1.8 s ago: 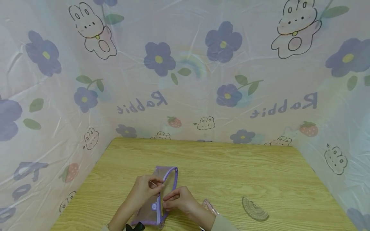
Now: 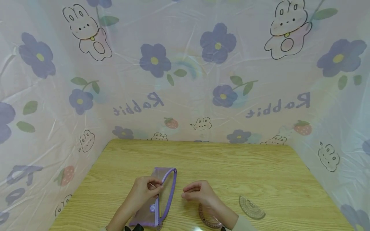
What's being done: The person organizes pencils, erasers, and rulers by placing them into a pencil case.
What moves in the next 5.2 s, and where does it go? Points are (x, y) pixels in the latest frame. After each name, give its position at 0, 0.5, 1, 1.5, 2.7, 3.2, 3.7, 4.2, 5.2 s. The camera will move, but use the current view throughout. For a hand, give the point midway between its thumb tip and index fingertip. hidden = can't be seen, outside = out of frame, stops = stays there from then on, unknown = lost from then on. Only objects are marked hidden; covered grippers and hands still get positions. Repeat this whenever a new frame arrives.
right hand: (184, 194) (192, 195) (200, 197) (207, 200) (212, 215) (211, 217) stops

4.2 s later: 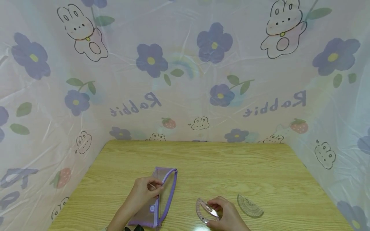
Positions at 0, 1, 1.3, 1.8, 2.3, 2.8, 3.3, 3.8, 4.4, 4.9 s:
right hand: (208, 215) (207, 217) (206, 216) (207, 215) (208, 215) (210, 213) (211, 211) (212, 211) (213, 210) (213, 206)

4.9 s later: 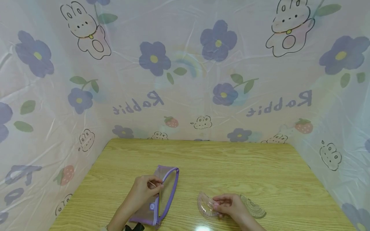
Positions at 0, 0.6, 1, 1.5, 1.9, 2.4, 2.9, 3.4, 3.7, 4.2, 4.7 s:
clear pink protractor: (207, 205) (205, 202) (203, 200) (200, 198) (196, 196) (192, 193) (187, 191) (183, 188) (181, 187) (179, 185) (176, 183)
right hand: (215, 206) (214, 201) (212, 200) (209, 198) (205, 195) (200, 192) (196, 190) (192, 187) (190, 186) (188, 184) (185, 183)

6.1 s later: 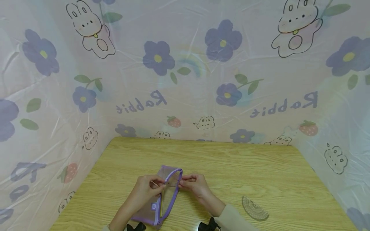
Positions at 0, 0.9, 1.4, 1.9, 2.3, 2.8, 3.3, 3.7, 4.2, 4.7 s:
right hand: (182, 182) (178, 187) (178, 187) (179, 185) (181, 183) (187, 184) (192, 188) (196, 194) (201, 200) (206, 211)

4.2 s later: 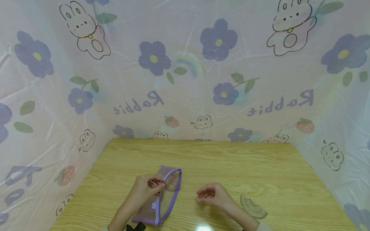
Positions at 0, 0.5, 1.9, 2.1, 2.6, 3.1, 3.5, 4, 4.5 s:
right hand: (199, 199) (204, 211) (209, 227) (209, 228) outside outside stops

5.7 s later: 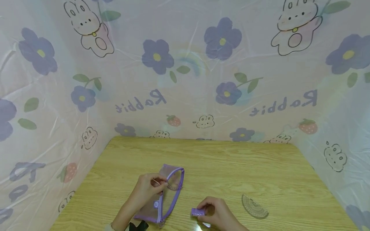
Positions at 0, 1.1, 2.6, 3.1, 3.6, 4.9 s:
purple eraser: (198, 212) (194, 196) (188, 190) (186, 191) (184, 192) (178, 191)
right hand: (199, 216) (195, 199) (189, 193) (187, 195) (186, 196) (179, 194)

